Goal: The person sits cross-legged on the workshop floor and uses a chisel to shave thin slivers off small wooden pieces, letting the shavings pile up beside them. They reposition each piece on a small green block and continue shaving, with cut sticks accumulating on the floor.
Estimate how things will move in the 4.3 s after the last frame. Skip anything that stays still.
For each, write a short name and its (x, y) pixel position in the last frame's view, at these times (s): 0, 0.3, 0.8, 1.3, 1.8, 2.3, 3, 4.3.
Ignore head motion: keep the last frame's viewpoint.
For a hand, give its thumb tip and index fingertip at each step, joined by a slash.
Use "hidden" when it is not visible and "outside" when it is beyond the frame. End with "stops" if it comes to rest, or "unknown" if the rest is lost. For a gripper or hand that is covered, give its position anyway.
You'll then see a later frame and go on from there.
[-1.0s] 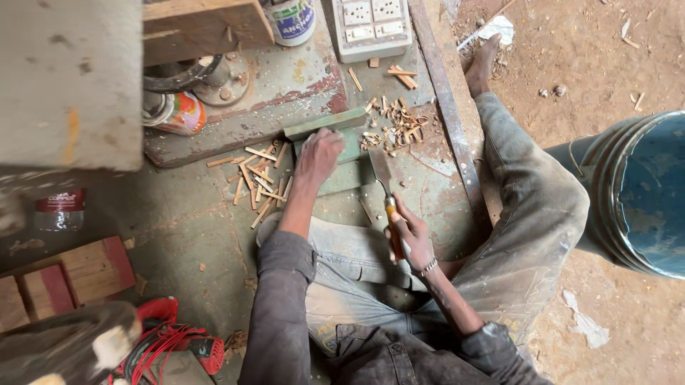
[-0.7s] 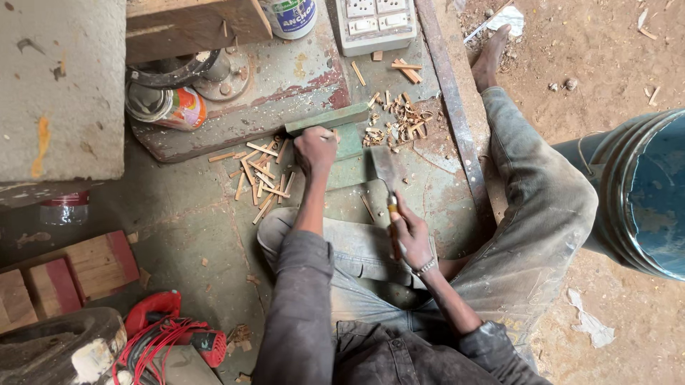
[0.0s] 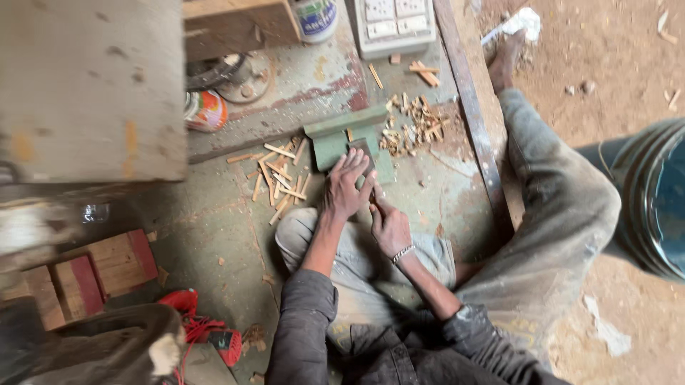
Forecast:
wide chisel with orange handle: (371, 192) (370, 190) (374, 172) (417, 201) (410, 190) (436, 185) (495, 150) (503, 150)
small wooden stick: (350, 135) (350, 135) (353, 133) (355, 131) (344, 199) hidden hidden hidden
small bunch of wooden sticks: (425, 73) (425, 73) (425, 73) (425, 73) (425, 73) (425, 73) (425, 73) (420, 108)
left hand: (374, 173)/(366, 157) (371, 171)/(365, 156) (348, 141)/(348, 130) (358, 127)/(354, 126) (334, 192)/(339, 190) (300, 185)/(300, 182) (370, 106)/(370, 95) (411, 109)/(409, 102)
right hand: (373, 206)/(374, 192) (374, 207)/(373, 192) (379, 187)/(379, 167) (419, 222)/(426, 199) (406, 207)/(417, 181) (432, 202)/(441, 178) (476, 174)/(504, 145) (488, 168)/(510, 142)

